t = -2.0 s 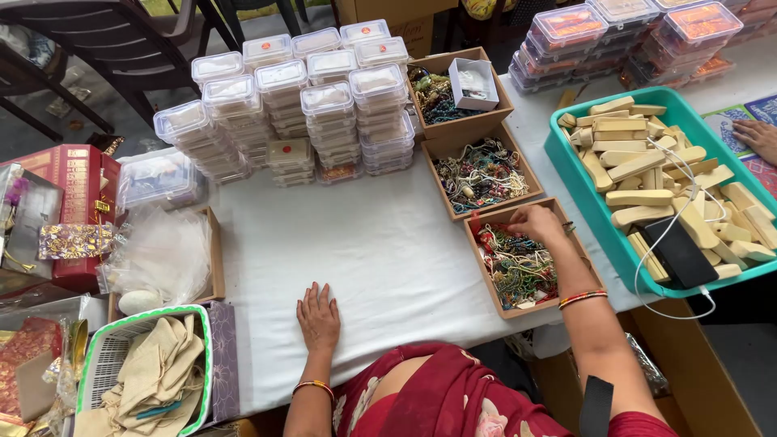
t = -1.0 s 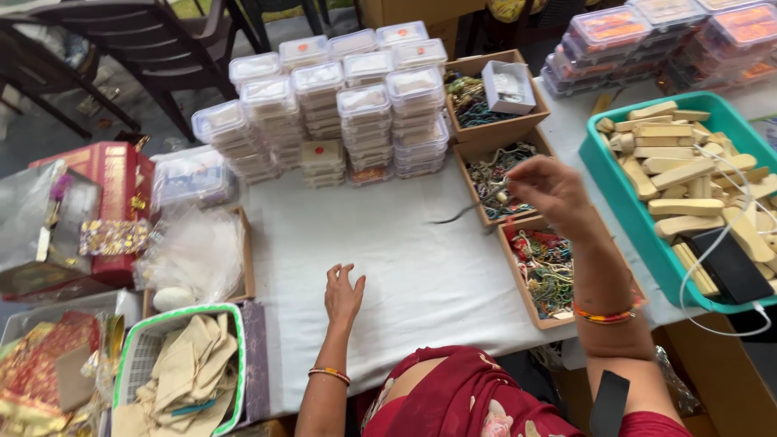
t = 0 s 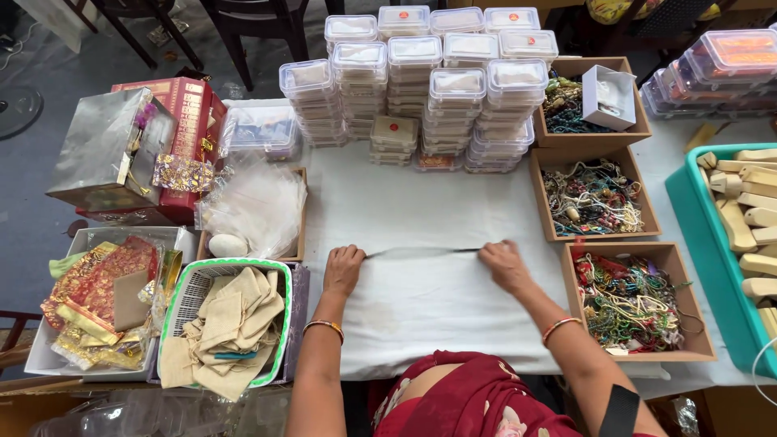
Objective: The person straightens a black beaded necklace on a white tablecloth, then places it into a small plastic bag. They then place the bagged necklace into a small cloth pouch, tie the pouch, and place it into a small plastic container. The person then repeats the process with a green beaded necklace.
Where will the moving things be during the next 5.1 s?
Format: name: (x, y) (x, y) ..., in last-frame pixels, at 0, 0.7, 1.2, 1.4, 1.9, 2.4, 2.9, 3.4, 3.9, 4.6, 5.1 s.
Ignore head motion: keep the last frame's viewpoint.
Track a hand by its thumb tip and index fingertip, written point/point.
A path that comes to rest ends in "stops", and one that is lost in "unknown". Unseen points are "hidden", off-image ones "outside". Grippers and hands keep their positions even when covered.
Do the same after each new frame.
black beaded necklace: (421, 250) (417, 256) (431, 251) (432, 249) (427, 250) (434, 256) (437, 252) (441, 259) (438, 263) (433, 259) (409, 271)
left hand: (360, 258)/(362, 256) (374, 275)/(359, 250) (376, 274)/(360, 248) (375, 273)/(359, 247) (374, 272)/(359, 247) (359, 265)/(361, 255) (421, 255)/(419, 221) (406, 270)/(390, 239) (364, 268)/(362, 262) (421, 244)/(410, 224) (386, 280)/(371, 255)
right hand: (495, 255)/(480, 254) (411, 273)/(413, 242) (499, 247)/(502, 243) (494, 241)/(496, 236) (430, 270)/(425, 245) (507, 255)/(510, 251) (471, 257)/(471, 233) (461, 274)/(465, 245) (512, 267)/(514, 264) (422, 266)/(424, 241) (496, 270)/(497, 253)

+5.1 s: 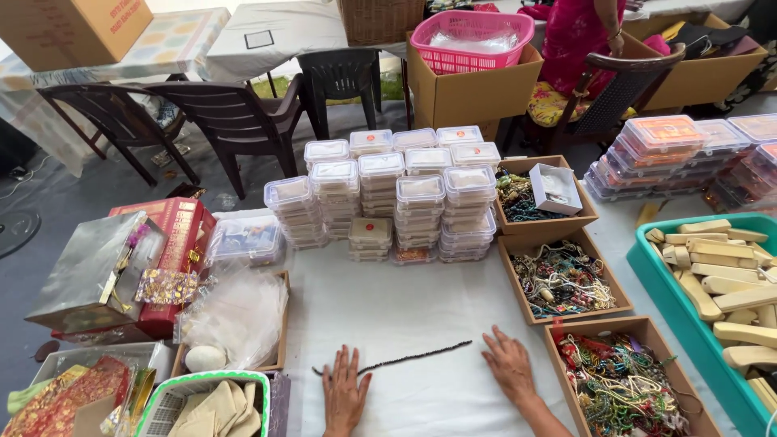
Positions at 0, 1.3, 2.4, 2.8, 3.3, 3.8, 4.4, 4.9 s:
black beaded necklace: (396, 361) (405, 376) (426, 370) (422, 357) (424, 350) (427, 345) (434, 359) (420, 360)
left hand: (373, 373)/(356, 347) (362, 390)/(355, 374) (357, 373)/(354, 361) (350, 370)/(346, 367) (356, 360)/(346, 340) (389, 377)/(383, 347) (358, 375)/(362, 370) (348, 354)/(343, 357)
right hand: (482, 352)/(481, 334) (479, 366)/(479, 355) (471, 352)/(470, 333) (492, 354)/(494, 347) (486, 334)/(495, 320) (462, 360)/(458, 335) (506, 338)/(501, 336) (475, 338)/(485, 332)

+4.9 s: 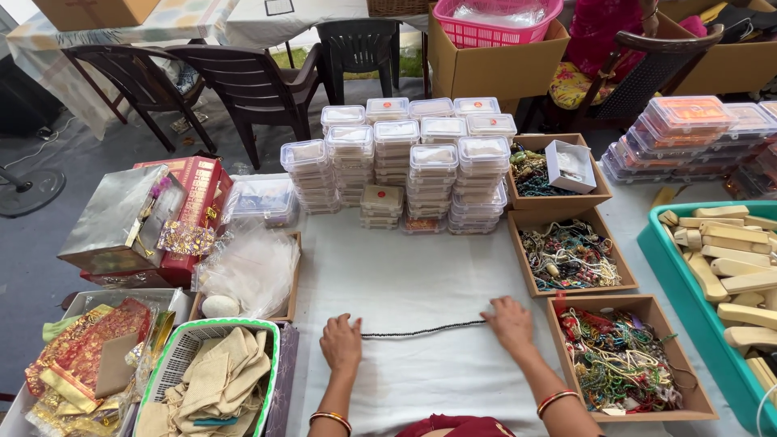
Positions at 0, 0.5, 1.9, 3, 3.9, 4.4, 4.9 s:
black beaded necklace: (425, 331) (423, 328) (430, 328) (427, 327) (434, 311) (438, 326) (430, 316)
left hand: (356, 320)/(350, 324) (375, 321)/(357, 299) (399, 329)/(377, 307) (377, 317)/(360, 302) (365, 318)/(363, 321) (393, 324)/(374, 305) (377, 334)/(379, 318)
right hand: (481, 313)/(492, 308) (462, 322)/(467, 295) (442, 332)/(447, 304) (473, 313)/(493, 290) (506, 316)/(502, 316) (464, 320)/(472, 302) (488, 325)/(485, 313)

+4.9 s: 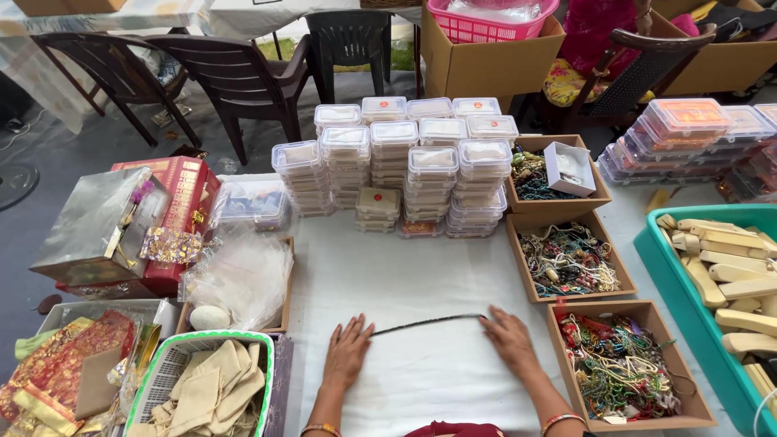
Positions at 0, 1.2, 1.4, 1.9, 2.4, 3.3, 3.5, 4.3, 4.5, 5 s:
black beaded necklace: (425, 322) (419, 323) (422, 324) (417, 320) (424, 340) (426, 338) (430, 334) (420, 332) (425, 331) (423, 318)
left hand: (371, 341)/(373, 324) (338, 323)/(334, 337) (337, 325)/(332, 341) (384, 337)/(369, 313) (349, 338)/(349, 331) (360, 342)/(360, 337) (357, 334)/(361, 322) (349, 339)/(351, 331) (350, 339)/(356, 329) (410, 328)/(399, 304)
right hand: (484, 331)/(481, 318) (501, 307)/(501, 307) (506, 304)/(509, 299) (432, 344)/(440, 311) (499, 322)/(497, 318) (492, 328)/(491, 326) (502, 316)/(501, 313) (486, 335)/(486, 325) (496, 323)/(495, 321) (425, 333)/(433, 301)

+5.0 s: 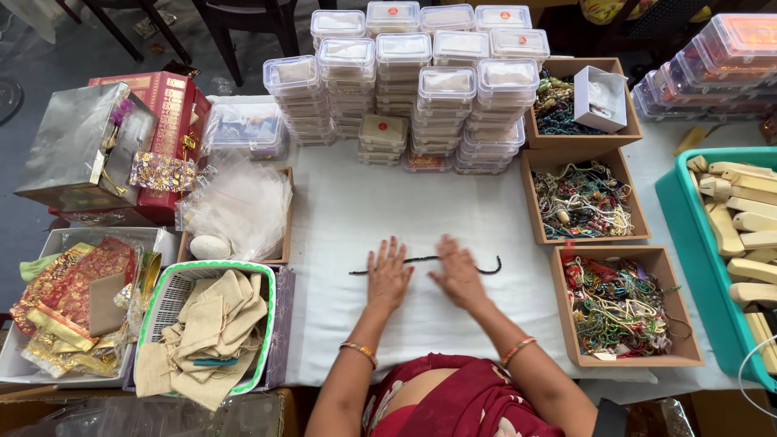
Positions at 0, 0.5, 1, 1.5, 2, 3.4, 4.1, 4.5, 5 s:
black beaded necklace: (427, 259) (440, 266) (431, 271) (437, 270) (438, 285) (438, 266) (455, 266) (453, 268) (454, 277)
left hand: (413, 268)/(403, 244) (388, 296)/(387, 269) (356, 284)/(362, 275) (404, 257)/(386, 234) (415, 289)/(403, 257) (387, 270)/(368, 244) (391, 274)/(387, 273) (403, 294)/(403, 297) (420, 280)/(424, 279)
right hand: (428, 273)/(438, 242) (497, 282)/(497, 262) (504, 266)/(500, 263) (453, 252)/(465, 228) (451, 288)/(460, 258) (463, 276)/(464, 246) (420, 283)/(418, 257) (427, 272)/(428, 268) (429, 279)/(427, 274)

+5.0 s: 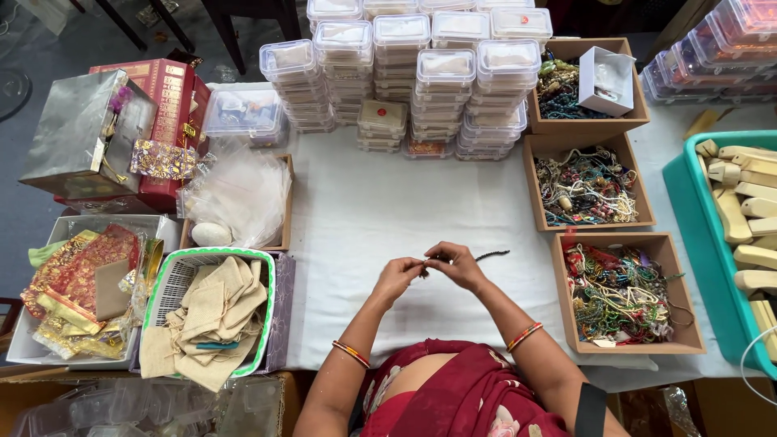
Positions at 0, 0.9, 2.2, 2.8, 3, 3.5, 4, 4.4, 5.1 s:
black beaded necklace: (452, 261) (417, 260) (423, 251) (422, 252) (419, 257) (415, 259) (414, 258) (421, 255) (411, 260)
left hand: (418, 264)/(422, 263) (406, 243)/(410, 242) (423, 251)/(426, 262) (420, 254)/(422, 258) (412, 249)/(417, 258) (412, 249)/(419, 257) (409, 250)/(417, 259) (422, 257)/(426, 251) (411, 258)/(415, 256)

